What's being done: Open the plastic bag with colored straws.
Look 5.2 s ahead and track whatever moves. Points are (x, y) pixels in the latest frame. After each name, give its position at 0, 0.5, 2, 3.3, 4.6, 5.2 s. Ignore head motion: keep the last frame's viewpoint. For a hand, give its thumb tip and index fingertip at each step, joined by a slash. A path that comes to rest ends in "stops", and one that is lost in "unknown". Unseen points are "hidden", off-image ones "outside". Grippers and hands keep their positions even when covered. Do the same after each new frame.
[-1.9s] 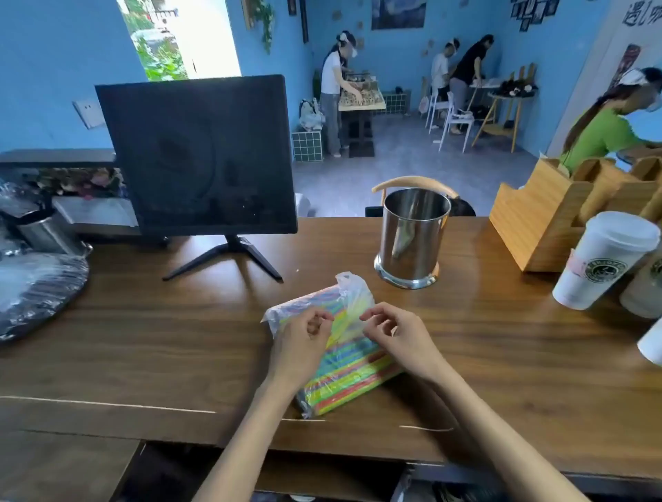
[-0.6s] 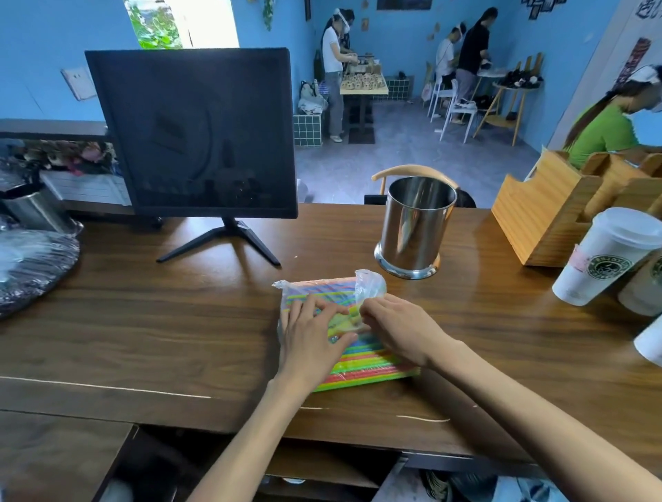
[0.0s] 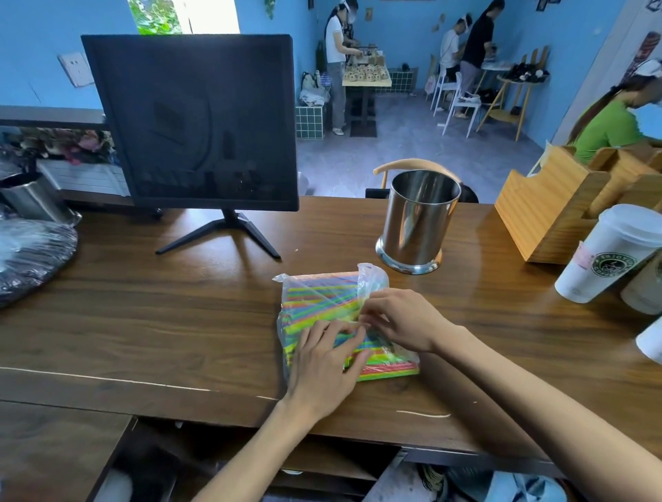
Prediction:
clear plastic bag of colored straws: (345, 324) (346, 324) (356, 324) (360, 329) (360, 336) (364, 334)
left hand: (365, 349)/(362, 330) (365, 351)/(363, 335) (366, 354)/(362, 337) (336, 332)/(329, 305) (416, 271)/(414, 273) (395, 252)/(399, 252)
right hand: (363, 316)/(364, 317) (363, 309)/(361, 308) (442, 282)/(435, 277) (417, 305)/(418, 315) (438, 284)/(430, 300) (433, 340)/(437, 354)

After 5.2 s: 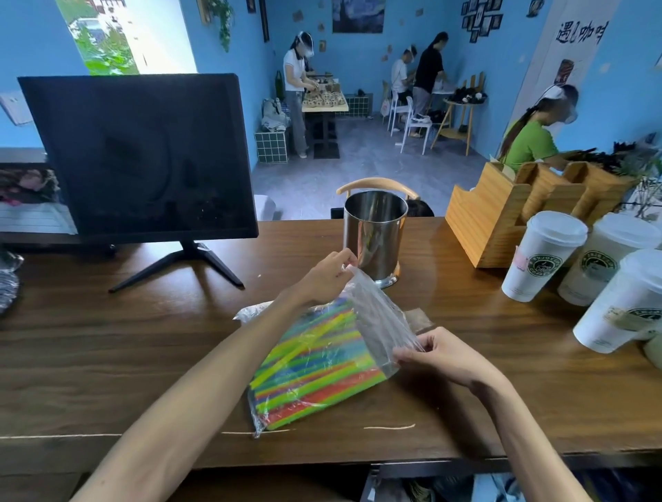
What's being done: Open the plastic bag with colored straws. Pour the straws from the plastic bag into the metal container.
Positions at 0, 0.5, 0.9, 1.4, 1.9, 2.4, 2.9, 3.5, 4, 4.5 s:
clear plastic bag of colored straws: (327, 354) (326, 352) (326, 354) (338, 358) (355, 331) (357, 299) (360, 302) (357, 306) (359, 305) (357, 295)
left hand: (352, 271)/(356, 270) (319, 303)/(303, 289) (324, 306)/(297, 330) (352, 338)/(341, 343) (362, 312)/(346, 310) (353, 294)/(329, 271) (356, 309)/(326, 284) (351, 320)/(324, 295) (357, 321)/(340, 299) (363, 325)/(336, 292)
right hand: (390, 352)/(397, 366) (390, 373)/(376, 390) (383, 362)/(366, 377) (360, 339)/(357, 345) (340, 314)/(376, 300) (357, 293)/(386, 265) (367, 312)/(396, 276) (360, 327)/(389, 287) (362, 327)/(391, 289) (372, 317)/(403, 279)

